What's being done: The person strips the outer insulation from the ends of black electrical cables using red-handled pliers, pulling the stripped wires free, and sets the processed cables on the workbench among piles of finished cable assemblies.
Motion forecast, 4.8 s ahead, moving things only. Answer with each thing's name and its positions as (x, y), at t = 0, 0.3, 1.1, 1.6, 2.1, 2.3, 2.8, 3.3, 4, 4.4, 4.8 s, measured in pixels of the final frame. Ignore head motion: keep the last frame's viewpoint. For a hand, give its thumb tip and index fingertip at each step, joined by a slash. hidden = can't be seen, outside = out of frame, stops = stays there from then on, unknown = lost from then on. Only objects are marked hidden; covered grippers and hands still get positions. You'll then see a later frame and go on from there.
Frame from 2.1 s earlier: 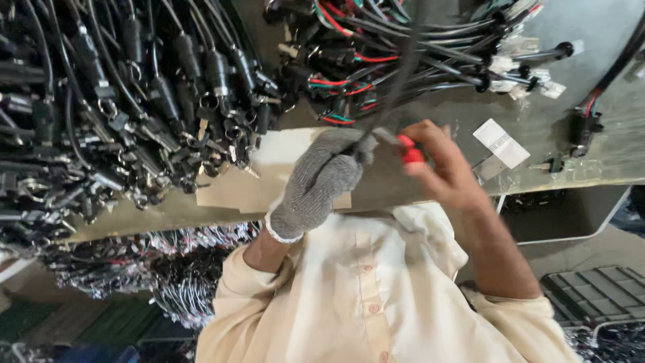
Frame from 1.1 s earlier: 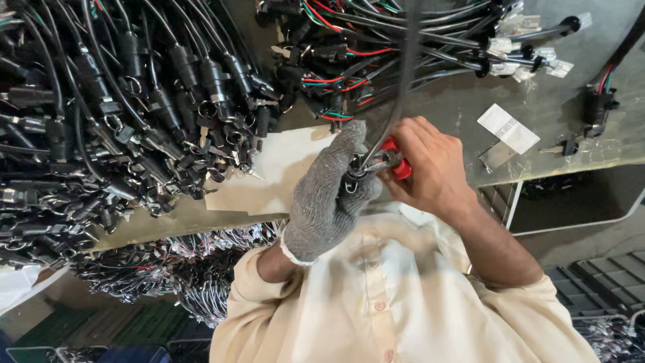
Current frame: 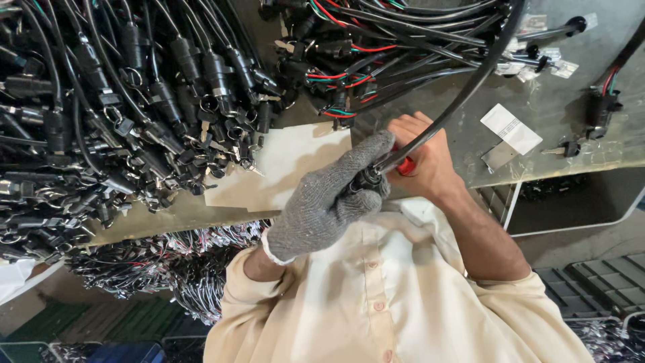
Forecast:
red-handled pliers: (405, 164) (386, 137) (411, 127) stops
black ignition switch cable: (423, 136) (356, 94) hidden hidden hidden hidden hidden hidden hidden hidden hidden
black ignition switch cable: hidden hidden (408, 132) (389, 118) (340, 132) (334, 114) (474, 204) (287, 131) (304, 113) (344, 99) (304, 149)
left hand: (370, 196)/(366, 138) (332, 144)/(307, 92) (354, 139)/(331, 96) (369, 136)/(385, 123) (326, 155)/(352, 139) (379, 161)/(389, 159) (431, 204)/(432, 193) (365, 142)/(355, 116) (376, 158)/(371, 127) (385, 171)/(395, 134) (385, 203)/(392, 178)
right hand: (386, 171)/(389, 142) (363, 149)/(388, 120) (476, 89)/(472, 75) (397, 177)/(386, 172) (369, 168)/(386, 170) (420, 174)/(423, 154) outside (374, 160)/(372, 127) (390, 156)/(379, 124) (388, 155)/(376, 150) (393, 202)/(355, 158)

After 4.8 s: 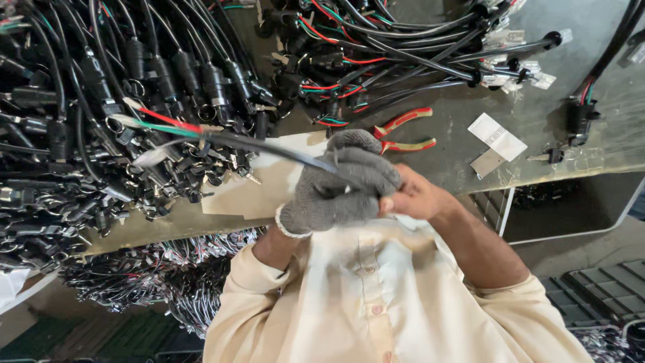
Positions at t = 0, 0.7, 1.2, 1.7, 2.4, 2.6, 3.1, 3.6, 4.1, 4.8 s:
red-handled pliers: (389, 136) (379, 144) (401, 163) (404, 167) (401, 172) (400, 172) (392, 168) (402, 175) (382, 153) (392, 153)
black ignition switch cable: (297, 157) (368, 91) (428, 138) (418, 141) (416, 128) (419, 122) (415, 122) (418, 150) (373, 115) hidden
left hand: (375, 209)/(382, 185) (340, 148)/(350, 131) (367, 174)/(377, 139) (368, 196)/(369, 141) (367, 182)/(364, 139) (362, 173)/(362, 133) (372, 186)/(364, 132) (377, 204)/(382, 151) (338, 170)/(315, 119) (328, 128)/(305, 90)
right hand: (384, 209)/(348, 167) (373, 162)/(390, 125) (395, 172)/(391, 149) (381, 170)/(399, 155) (383, 177)/(404, 165) (383, 170)/(398, 162) (378, 166)/(387, 154) (384, 174)/(386, 151) (367, 163)/(389, 138) (436, 59)/(432, 51)

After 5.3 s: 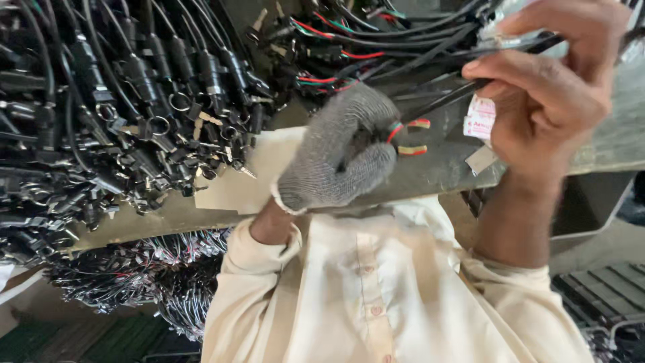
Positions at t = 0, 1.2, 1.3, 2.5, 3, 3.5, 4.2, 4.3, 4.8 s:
black ignition switch cable: (443, 99) (416, 119) (411, 119) (335, 156) (473, 210) (340, 126) (350, 130) stops
pink and white bandage packets: (481, 118) (481, 118) (481, 118) (481, 118) (481, 118) (498, 120) (530, 151) (522, 152) (486, 180)
left hand: (390, 152)/(392, 114) (347, 161)/(333, 101) (348, 158)/(333, 97) (329, 180)/(354, 162) (428, 233)/(432, 225) (328, 162)/(341, 165) (339, 164)/(352, 166) stops
right hand: (478, 72)/(482, 62) (401, 144)/(404, 127) (385, 141)/(394, 129) (346, 193)/(349, 172) outside/(567, 182) (481, 149)/(506, 128) (524, 158)/(538, 141) (515, 163)/(526, 143) (482, 185)/(483, 172)

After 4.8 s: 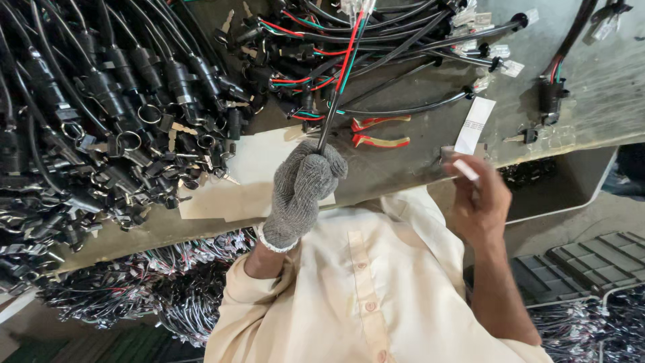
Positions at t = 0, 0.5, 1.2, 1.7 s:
pink and white bandage packets: (466, 169) (490, 139) hidden hidden
white paper strip: (475, 125) (491, 120) hidden hidden
right hand: (464, 174)/(463, 161) (466, 135)/(492, 141) unknown

